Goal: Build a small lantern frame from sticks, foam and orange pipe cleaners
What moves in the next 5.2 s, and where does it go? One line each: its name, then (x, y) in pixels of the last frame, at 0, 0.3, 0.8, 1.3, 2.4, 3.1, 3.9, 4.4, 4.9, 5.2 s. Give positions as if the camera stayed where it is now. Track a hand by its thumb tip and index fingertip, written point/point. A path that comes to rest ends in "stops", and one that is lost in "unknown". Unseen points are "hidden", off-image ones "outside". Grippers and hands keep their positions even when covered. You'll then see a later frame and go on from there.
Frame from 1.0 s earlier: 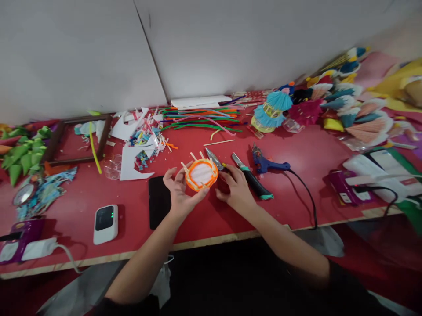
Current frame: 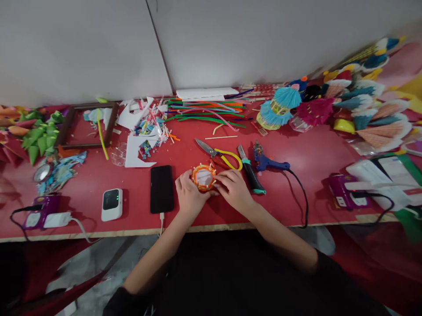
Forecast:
left hand: (212, 190)/(192, 172) (205, 192)/(194, 179) (203, 189)/(203, 182) (199, 189)/(200, 181) (201, 188)/(200, 182) (201, 189)/(200, 181) (203, 188)/(202, 180) (200, 188)/(202, 184) (201, 188)/(201, 183) (197, 188)/(201, 184)
right hand: (215, 183)/(210, 179) (217, 180)/(212, 181) (220, 177)/(216, 178) (201, 186)/(195, 180) (211, 194)/(203, 191) (213, 199)/(204, 194) (214, 189)/(212, 175) (206, 191)/(198, 189) (213, 181)/(209, 179) (213, 182)/(209, 181)

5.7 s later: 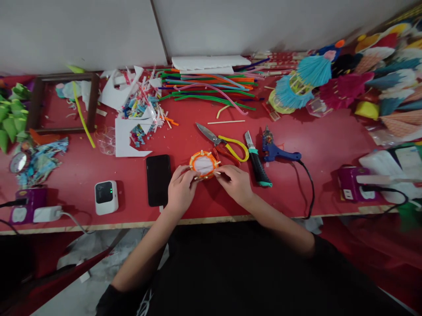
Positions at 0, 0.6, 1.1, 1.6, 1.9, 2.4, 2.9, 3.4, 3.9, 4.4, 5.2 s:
right hand: (216, 173)/(212, 175) (214, 173)/(211, 174) (215, 177)/(206, 175) (209, 181)/(203, 179) (209, 180)/(205, 181) (213, 179)/(207, 177) (207, 186)/(199, 180) (212, 189)/(206, 188) (214, 181)/(208, 179) (216, 193)/(206, 186) (216, 188)/(203, 175)

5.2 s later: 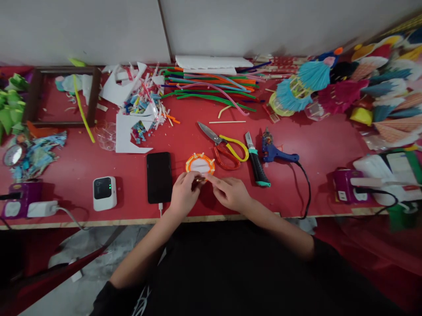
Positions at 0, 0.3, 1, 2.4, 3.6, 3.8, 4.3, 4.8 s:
right hand: (216, 187)/(204, 173) (221, 187)/(210, 173) (209, 179)/(202, 177) (206, 178)/(204, 179) (212, 182)/(209, 181) (211, 182)/(207, 179) (208, 179)/(210, 182) (205, 181)/(213, 183)

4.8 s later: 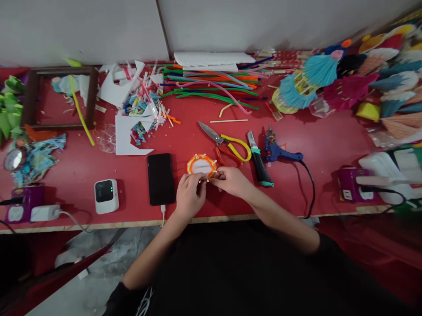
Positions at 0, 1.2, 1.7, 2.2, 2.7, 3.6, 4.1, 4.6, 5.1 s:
blue hot glue gun: (276, 151) (276, 151) (276, 151) (276, 151) (276, 151) (276, 151) (278, 149) (318, 143) (318, 143)
left hand: (203, 182)/(205, 178) (202, 182)/(205, 180) (200, 184)/(205, 181) (199, 184)/(205, 180) (200, 184)/(205, 178) (193, 191)/(196, 188) (195, 189)/(180, 167) (200, 182)/(184, 161) (201, 189)/(186, 169)
right hand: (207, 181)/(215, 183) (209, 181)/(215, 182) (209, 184)/(203, 178) (209, 185)/(203, 180) (208, 184)/(204, 180) (237, 151)/(234, 143) (283, 153)/(278, 144) (330, 137)/(332, 127) (225, 88)/(219, 90)

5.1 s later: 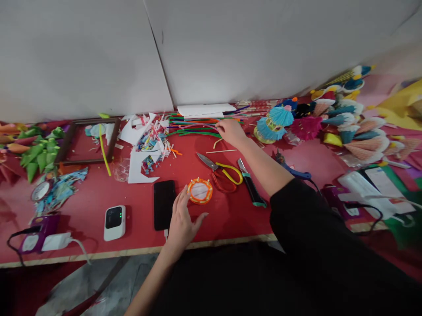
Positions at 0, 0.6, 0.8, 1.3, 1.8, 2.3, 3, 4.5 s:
orange and white round lantern frame with sticks: (200, 190) (200, 190) (200, 190) (200, 190) (200, 190) (200, 190) (200, 190) (189, 172)
long orange pipe cleaner: hidden hidden hidden hidden (215, 89) (206, 111) (204, 84) (217, 128)
stack of white foam sheets: (206, 110) (206, 110) (206, 110) (206, 110) (206, 110) (198, 111) (203, 108) (207, 99)
left hand: (203, 212)/(189, 193) (199, 217)/(200, 211) (196, 218)/(197, 212) (196, 217)/(199, 211) (189, 213)/(194, 208) (188, 217)/(191, 212) (187, 217)/(189, 212) (199, 202)/(192, 185)
right hand: (218, 128)/(214, 129) (216, 122)/(213, 125) (211, 126)/(214, 117) (219, 118)/(214, 119) (221, 90)/(220, 83) (207, 115)/(206, 109) (209, 87)/(205, 87) (213, 134)/(209, 138)

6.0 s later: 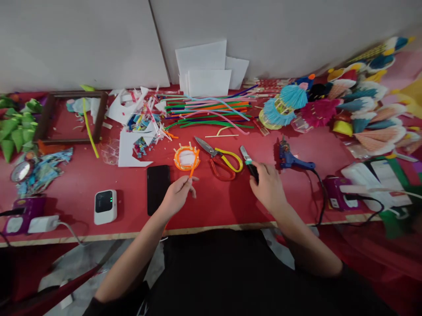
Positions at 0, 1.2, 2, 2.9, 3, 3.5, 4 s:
long orange pipe cleaner: (191, 176) (198, 186) (195, 196) (175, 183) (175, 184) (182, 184) (204, 185)
scissors with yellow and red handles: (218, 156) (242, 191) (241, 191) (221, 189) (221, 189) (226, 192) (247, 192)
black and teal utility knife: (254, 172) (267, 170) stops
left hand: (192, 180)/(197, 182) (204, 182)/(205, 187) (205, 183)/(209, 178) (186, 174)/(188, 171) (185, 174)/(187, 171) (190, 179)/(190, 181) (214, 180)/(214, 181)
right hand: (254, 176)/(251, 162) (237, 202)/(253, 208) (233, 203)/(250, 207) (211, 197)/(233, 203) (211, 196)/(234, 202) (217, 202)/(238, 206) (238, 201)/(261, 206)

